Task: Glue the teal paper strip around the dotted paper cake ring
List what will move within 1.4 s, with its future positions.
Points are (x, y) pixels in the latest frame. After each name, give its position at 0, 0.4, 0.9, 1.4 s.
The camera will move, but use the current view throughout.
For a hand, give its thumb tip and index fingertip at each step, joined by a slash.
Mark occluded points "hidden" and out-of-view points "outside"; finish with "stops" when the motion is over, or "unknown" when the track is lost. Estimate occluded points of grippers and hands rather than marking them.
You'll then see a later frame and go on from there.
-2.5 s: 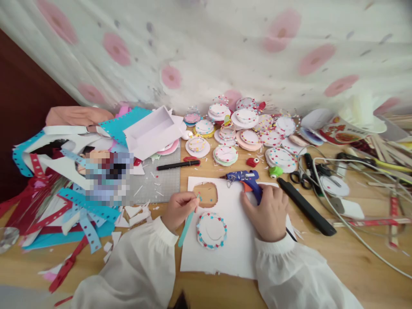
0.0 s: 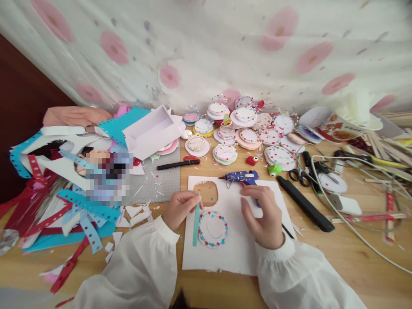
teal paper strip: (196, 224) (194, 226) (265, 189) (237, 202)
paper cake ring with teal and red dots: (213, 229) (213, 229) (213, 229) (209, 218)
left hand: (200, 197)/(201, 211) (198, 193)/(198, 205) (205, 205)/(202, 206) (216, 235)/(219, 208)
right hand: (243, 200)/(241, 194) (197, 210)/(188, 213) (247, 186)/(250, 184) (226, 203)/(227, 202)

